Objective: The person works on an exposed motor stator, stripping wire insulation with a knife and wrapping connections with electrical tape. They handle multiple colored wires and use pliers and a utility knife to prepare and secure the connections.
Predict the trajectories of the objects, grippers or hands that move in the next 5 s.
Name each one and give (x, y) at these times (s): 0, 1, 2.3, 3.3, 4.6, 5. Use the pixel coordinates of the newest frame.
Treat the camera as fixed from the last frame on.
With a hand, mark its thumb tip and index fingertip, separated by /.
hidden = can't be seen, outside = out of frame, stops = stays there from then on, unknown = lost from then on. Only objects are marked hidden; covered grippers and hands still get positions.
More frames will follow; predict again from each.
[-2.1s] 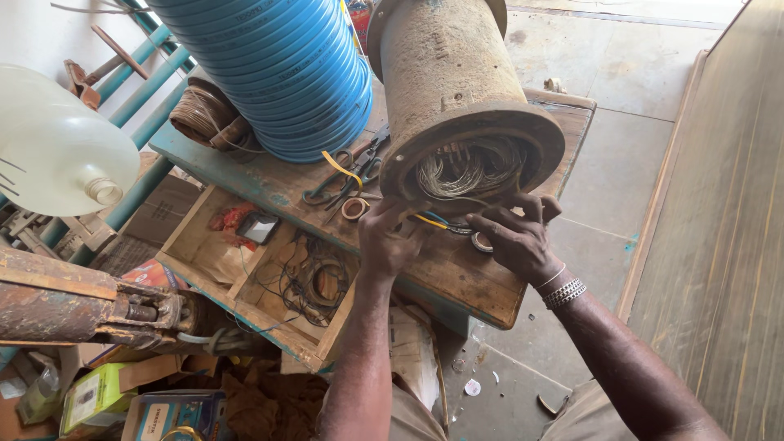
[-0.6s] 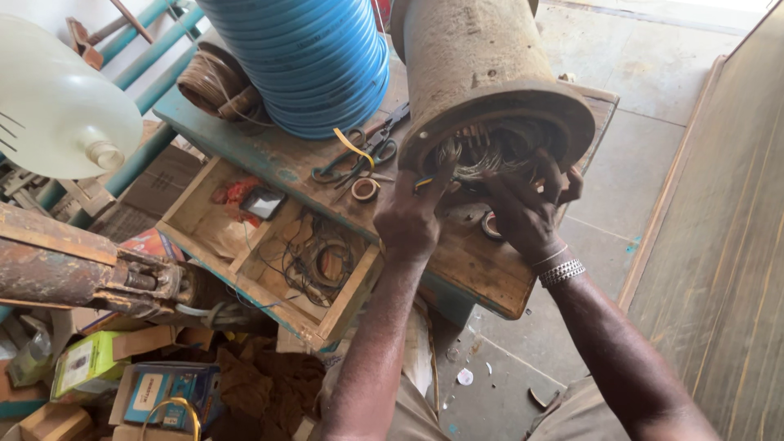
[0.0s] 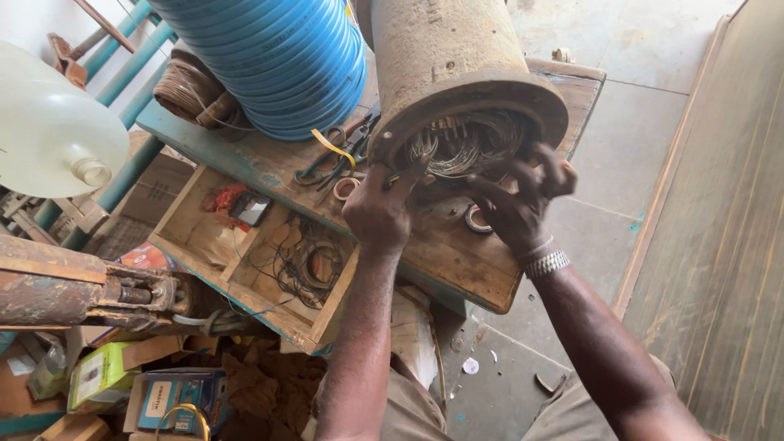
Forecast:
cable with blue, yellow and red wire leads: (423, 180) (419, 182) (426, 187) (433, 181) (425, 183) (402, 202)
left hand: (411, 178)/(423, 157) (416, 177)/(415, 159) (414, 184)/(407, 163) (410, 178)/(410, 158) (409, 181)/(408, 158) (403, 207)/(393, 175)
right hand: (452, 185)/(466, 181) (469, 196)/(490, 165) (466, 193)/(497, 157) (461, 183)/(468, 170) (462, 159)/(508, 155) (484, 187)/(496, 173)

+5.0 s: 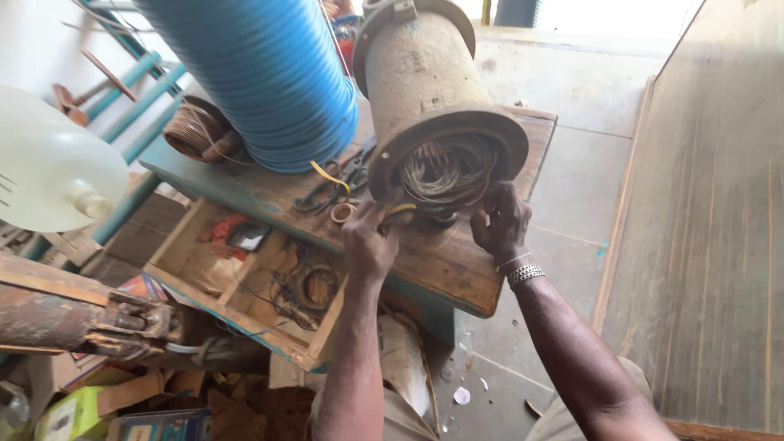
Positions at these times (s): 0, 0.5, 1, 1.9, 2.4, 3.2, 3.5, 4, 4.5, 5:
cable with blue, yellow and red wire leads: (407, 208) (401, 251) (404, 259) (449, 304) (464, 289) (462, 282) (457, 285) (456, 286) (457, 286) (465, 287)
left hand: (407, 214)/(399, 186) (394, 275)/(384, 278) (397, 289)/(396, 296) (424, 259)/(427, 256) (417, 196)/(419, 200) (386, 207)/(380, 180) (386, 218)/(385, 185) (403, 225)/(397, 181) (398, 223)/(396, 189) (417, 219)/(395, 189)
right hand: (474, 193)/(483, 181) (453, 234)/(452, 228) (452, 228)/(456, 222) (451, 254)/(430, 253) (463, 280)/(459, 298) (463, 280)/(464, 301) (460, 281)/(458, 300) (458, 281)/(459, 299) (459, 282)/(457, 299) (469, 285)/(460, 289)

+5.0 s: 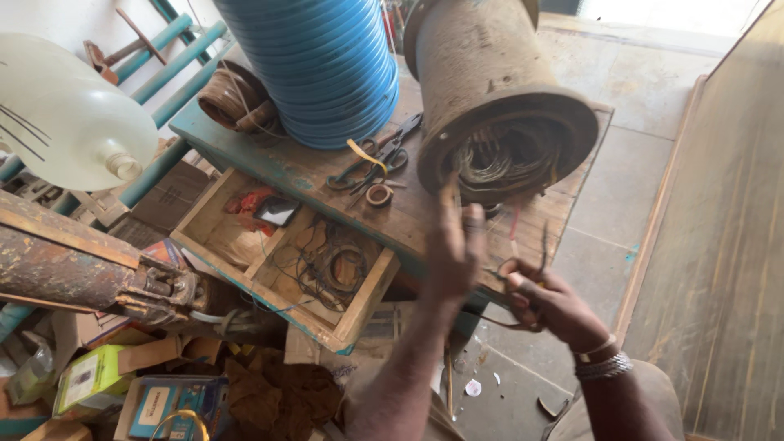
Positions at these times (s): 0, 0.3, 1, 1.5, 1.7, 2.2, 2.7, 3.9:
cable with blue, yellow and red wire leads: (514, 279) (521, 224) (539, 228) (532, 249) (516, 261) (518, 263) (518, 261) (469, 247)
left hand: (474, 204)/(451, 170) (576, 229)/(513, 177) (564, 230)/(508, 172) (554, 241)/(503, 188) (449, 214)/(437, 194) (460, 214)/(458, 184) (474, 198)/(468, 163) (462, 275)/(464, 258)
right hand: (515, 278)/(503, 280) (535, 255)/(533, 219) (554, 307)/(544, 308) (524, 281)/(519, 287) (515, 269)/(514, 283) (509, 265)/(512, 279) (509, 261)/(510, 278) (494, 199)/(491, 223)

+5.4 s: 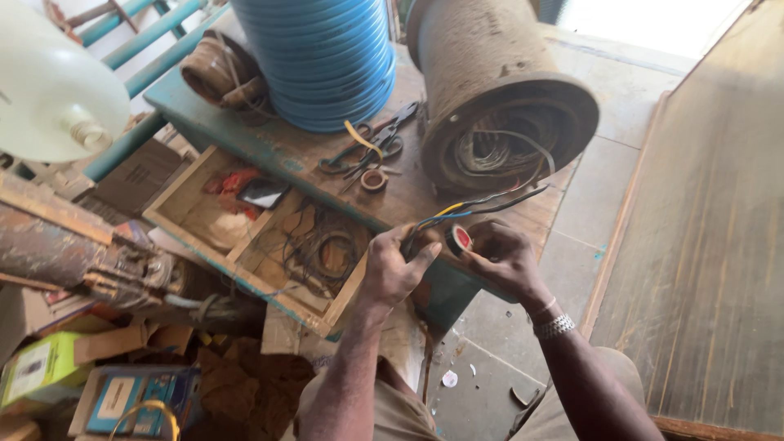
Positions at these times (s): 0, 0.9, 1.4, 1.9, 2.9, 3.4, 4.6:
cable with blue, yellow and red wire leads: (448, 213) (440, 199) (444, 226) (437, 218) (398, 230) (414, 219) (416, 234)
black electrical tape roll with red core: (458, 240) (465, 242) (419, 227) (416, 247) (395, 198) hidden (428, 263)
left hand: (440, 245)/(435, 240) (409, 234)/(411, 216) (402, 236)/(405, 248) (406, 233)/(405, 226) (402, 231)/(396, 223) (402, 229)/(397, 225) (419, 236)/(425, 239)
right hand: (461, 256)/(469, 247) (473, 256)/(477, 260) (428, 246)/(425, 241) (420, 259)/(419, 250) (389, 198)/(410, 157) (421, 222)/(418, 192) (437, 251)/(430, 259)

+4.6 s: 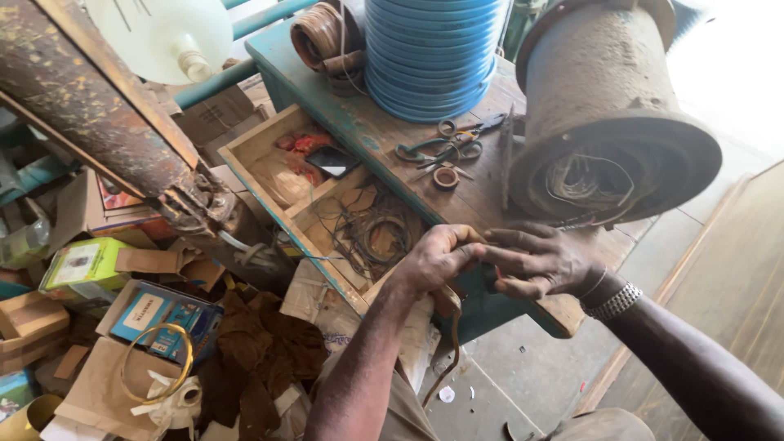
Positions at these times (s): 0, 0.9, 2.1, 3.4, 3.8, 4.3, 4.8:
cable with blue, yellow and red wire leads: (481, 245) (490, 247) (481, 232) (491, 236) (493, 235) (503, 233) (494, 223)
black electrical tape roll with red core: (490, 277) (500, 271) (490, 211) (491, 261) (494, 200) (498, 260) (504, 243)
left hand: (485, 248)/(489, 252) (489, 244)/(489, 253) (490, 242)/(489, 229) (482, 238)/(480, 241) (495, 245)/(487, 232) (494, 233)/(497, 241) (485, 229)/(495, 210)
right hand: (498, 268)/(500, 273) (507, 278)/(502, 271) (492, 227)/(499, 188) (502, 272)/(501, 226) (498, 218)/(500, 185) (500, 288)/(508, 262) (499, 208)/(493, 204)

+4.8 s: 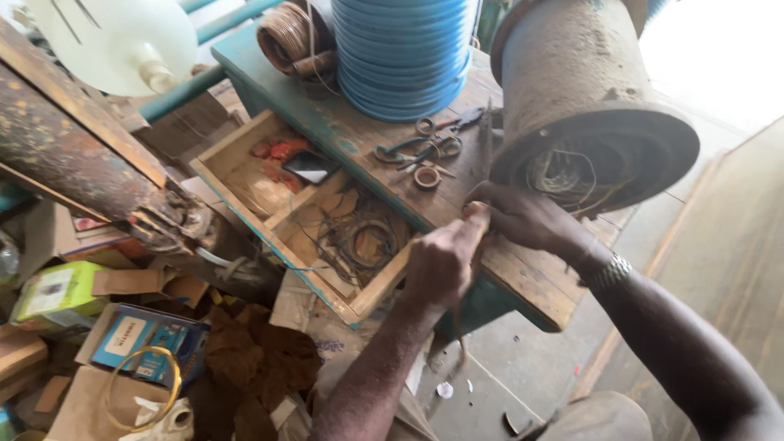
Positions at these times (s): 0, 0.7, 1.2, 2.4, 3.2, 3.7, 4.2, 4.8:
cable with blue, yellow and red wire leads: (480, 225) (480, 233) (500, 229) (489, 233) (511, 234) (497, 242) (512, 234) (501, 234)
black electrical tape roll with red core: (492, 245) (499, 219) (488, 254) (501, 247) (516, 233) (526, 223) (509, 251) (514, 207)
left hand: (472, 232)/(480, 212) (479, 234)/(476, 232) (482, 233)/(477, 224) (486, 236)/(486, 232) (498, 249)/(491, 249) (498, 245)/(499, 235) (493, 248)/(490, 241) (494, 239)/(500, 230)
right hand: (484, 208)/(479, 203) (487, 236)/(510, 200) (499, 239)/(496, 207) (494, 273)/(493, 247) (518, 223)/(516, 199) (497, 244)/(530, 201) (523, 219)/(518, 192) (518, 219)/(529, 181)

